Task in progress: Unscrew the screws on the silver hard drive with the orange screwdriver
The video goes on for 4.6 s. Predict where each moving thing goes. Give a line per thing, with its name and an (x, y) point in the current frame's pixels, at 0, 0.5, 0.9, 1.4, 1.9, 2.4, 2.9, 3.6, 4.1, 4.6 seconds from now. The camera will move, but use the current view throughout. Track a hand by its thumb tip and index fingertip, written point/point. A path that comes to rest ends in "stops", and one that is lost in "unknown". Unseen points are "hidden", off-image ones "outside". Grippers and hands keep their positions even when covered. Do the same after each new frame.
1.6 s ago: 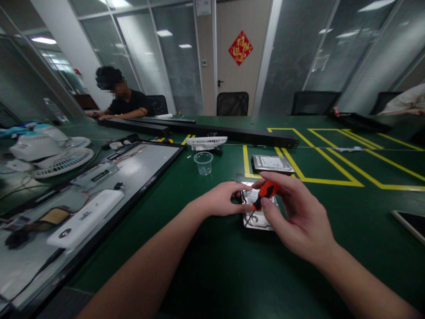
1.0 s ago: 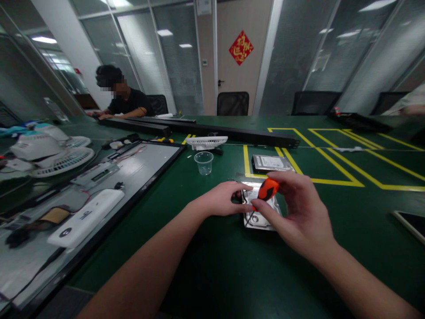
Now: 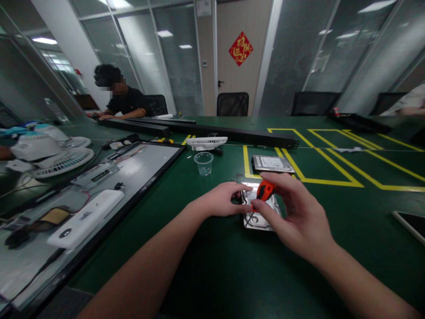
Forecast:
right hand: (257, 200)/(259, 176) (258, 203)/(261, 176) (259, 198)/(260, 177) (264, 200)/(264, 175) (258, 201)/(261, 178) (263, 196)/(267, 172) (262, 198)/(265, 174) (259, 199)/(262, 175) (263, 200)/(260, 176) (262, 200)/(263, 178)

